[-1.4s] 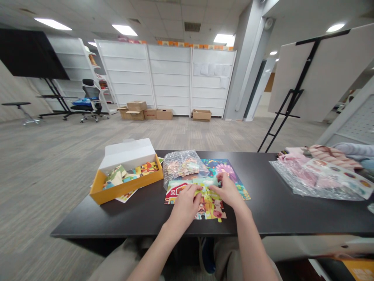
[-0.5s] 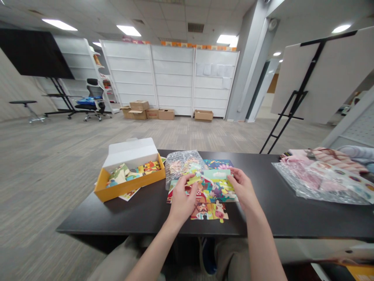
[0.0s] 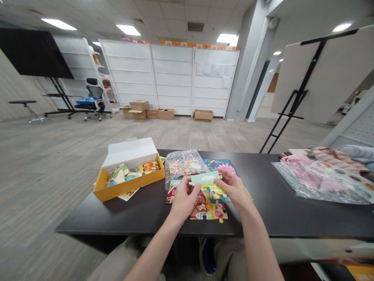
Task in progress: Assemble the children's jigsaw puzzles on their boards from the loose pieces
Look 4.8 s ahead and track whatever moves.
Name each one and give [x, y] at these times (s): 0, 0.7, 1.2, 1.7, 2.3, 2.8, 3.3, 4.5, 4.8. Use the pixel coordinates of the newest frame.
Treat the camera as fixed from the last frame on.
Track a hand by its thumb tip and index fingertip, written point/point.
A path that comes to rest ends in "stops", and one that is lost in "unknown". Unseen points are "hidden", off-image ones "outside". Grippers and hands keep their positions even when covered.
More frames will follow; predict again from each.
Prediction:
green and yellow farm puzzle pieces: [207, 183] [206, 179] [205, 185] [199, 181] [202, 189] [197, 187] [194, 190] [185, 173] hidden
left hand: [201, 183]/[198, 181] [195, 182]/[186, 173] [204, 185]/[201, 180] [193, 179]/[188, 174] [207, 190]/[203, 184] [193, 184]/[193, 181] [189, 186]/[190, 186] [182, 190]/[183, 169] [196, 194]/[199, 185]
right hand: [214, 180]/[216, 172] [218, 178]/[220, 173] [207, 184]/[208, 178] [208, 187]/[209, 179] [205, 180]/[208, 178] [204, 186]/[202, 188] [198, 191]/[200, 190] [190, 174]/[188, 172] [216, 182]/[215, 182]

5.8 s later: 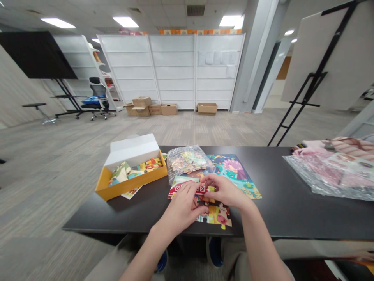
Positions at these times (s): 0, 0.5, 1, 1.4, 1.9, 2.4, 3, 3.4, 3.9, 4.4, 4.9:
clear bag full of puzzle pieces: [189, 162] [189, 162] [189, 162] [189, 162] [189, 162] [189, 162] [189, 162] [189, 162] [189, 162] [189, 161] [183, 156]
farm animal puzzle pieces: [215, 211] [216, 209] [218, 205] [216, 202] [213, 198] [211, 196] [213, 196] [205, 187] [199, 184] [201, 178] [184, 162]
left hand: [205, 208]/[205, 186] [205, 224]/[207, 204] [209, 211]/[215, 194] [212, 209]/[216, 189] [205, 191]/[204, 180] [203, 188]/[199, 178] [202, 191]/[202, 177] [208, 194]/[205, 177] [202, 188]/[198, 175] [181, 186]/[182, 168] [184, 187]/[182, 163]
right hand: [206, 195]/[201, 185] [216, 190]/[216, 186] [218, 199]/[216, 195] [215, 199]/[217, 197] [215, 199]/[218, 192] [226, 219]/[225, 205] [222, 207]/[222, 203] [210, 183]/[214, 184] [205, 187]/[205, 191] [205, 178]/[203, 178] [177, 162]/[178, 163]

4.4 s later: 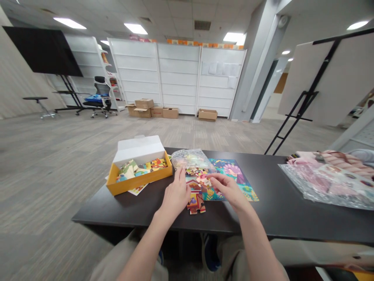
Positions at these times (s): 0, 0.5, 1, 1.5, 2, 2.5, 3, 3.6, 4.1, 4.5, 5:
farm animal puzzle pieces: [204, 180] [188, 164] hidden hidden hidden hidden hidden hidden hidden hidden hidden
red barn puzzle pieces: [195, 195] [195, 195] [191, 189] [198, 189] [206, 192] [211, 199] [212, 201] [212, 195] [207, 190] [206, 186] [206, 184]
left hand: [185, 186]/[186, 169] [188, 187]/[187, 164] [179, 187]/[184, 183] [201, 213]/[198, 198] [212, 215]/[210, 200] [209, 206]/[208, 193] [209, 205]/[211, 188] [207, 189]/[204, 181] [212, 193]/[205, 182] [205, 187]/[200, 180] [197, 174]/[197, 175]
right hand: [209, 179]/[206, 179] [183, 164]/[183, 164] [202, 176]/[201, 179] [209, 211]/[208, 197] [218, 197]/[222, 195] [219, 194]/[219, 191] [218, 197]/[217, 190] [220, 186]/[222, 186] [218, 178]/[222, 182] [222, 177]/[225, 182] [219, 177]/[227, 182]

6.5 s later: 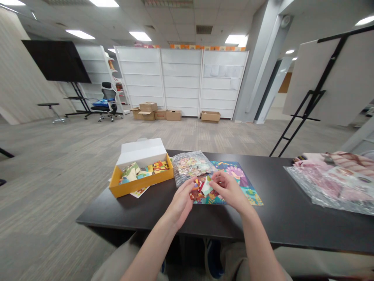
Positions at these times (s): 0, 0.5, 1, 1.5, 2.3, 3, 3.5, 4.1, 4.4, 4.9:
clear bag full of puzzle pieces: [193, 166] [193, 166] [192, 166] [191, 163] [196, 166] [217, 179] [225, 178] [285, 183] [288, 184] [288, 184]
clear printed plastic bag: [334, 190] [334, 190] [334, 190] [334, 190] [334, 190] [334, 190] [334, 190] [334, 190] [345, 190] [363, 189]
red barn puzzle pieces: [202, 187] [200, 186] [209, 177] [196, 174] hidden hidden hidden hidden hidden hidden
left hand: [198, 184]/[198, 177] [196, 188]/[198, 176] [190, 192]/[194, 185] [192, 186]/[193, 170] [197, 189]/[206, 173] [214, 196]/[215, 179] [225, 211]/[227, 190] [220, 213]/[222, 197] [219, 213]/[220, 198] [216, 211]/[215, 193]
right hand: [209, 182]/[213, 182] [202, 190]/[199, 190] [213, 179]/[211, 179] [193, 177]/[194, 172] [215, 189]/[216, 187] [236, 177]/[235, 183] [245, 169]/[246, 167] [312, 169]/[322, 175] unknown

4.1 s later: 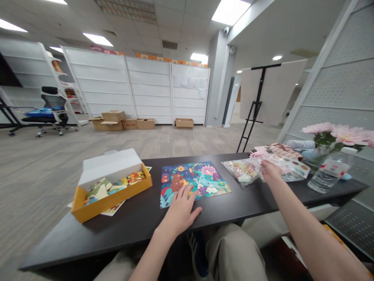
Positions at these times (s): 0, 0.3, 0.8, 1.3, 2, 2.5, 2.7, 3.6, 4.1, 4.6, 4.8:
clear printed plastic bag: [286, 170] [285, 168] [283, 165] [261, 130] [175, 169] [180, 173] [178, 175] [187, 161] [179, 172] stops
left hand: [198, 208]/[199, 192] [198, 208]/[197, 195] [195, 207]/[193, 192] [194, 206]/[193, 195] [176, 190]/[178, 177] [167, 183]/[170, 183] [165, 182]/[167, 182] [176, 184]/[177, 182] [165, 189]/[167, 185] [169, 210]/[170, 199] [166, 209]/[169, 200]

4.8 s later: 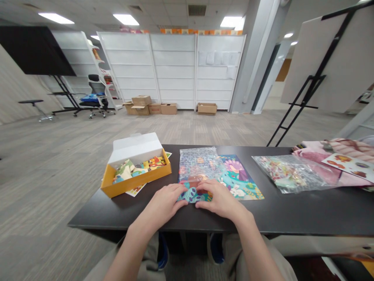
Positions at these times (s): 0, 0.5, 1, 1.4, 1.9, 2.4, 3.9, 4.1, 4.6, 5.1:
teal forest puzzle pieces: [192, 195] [192, 192] [193, 191] [195, 184] [197, 188] [199, 188] hidden hidden hidden hidden
left hand: [185, 201]/[188, 192] [185, 201]/[189, 189] [186, 201]/[189, 189] [176, 194]/[187, 179] [191, 190]/[194, 186] [195, 188]/[201, 180] [189, 189]/[190, 172] [191, 189]/[193, 178] [209, 198]/[208, 190] [208, 198]/[209, 187]
right hand: [197, 205]/[196, 193] [198, 198]/[194, 196] [202, 184]/[200, 188] [202, 184]/[200, 183] [202, 188]/[201, 191] [206, 184]/[201, 183] [208, 182]/[203, 171] [217, 182]/[212, 183] [219, 183]/[216, 188] [211, 190]/[211, 187]

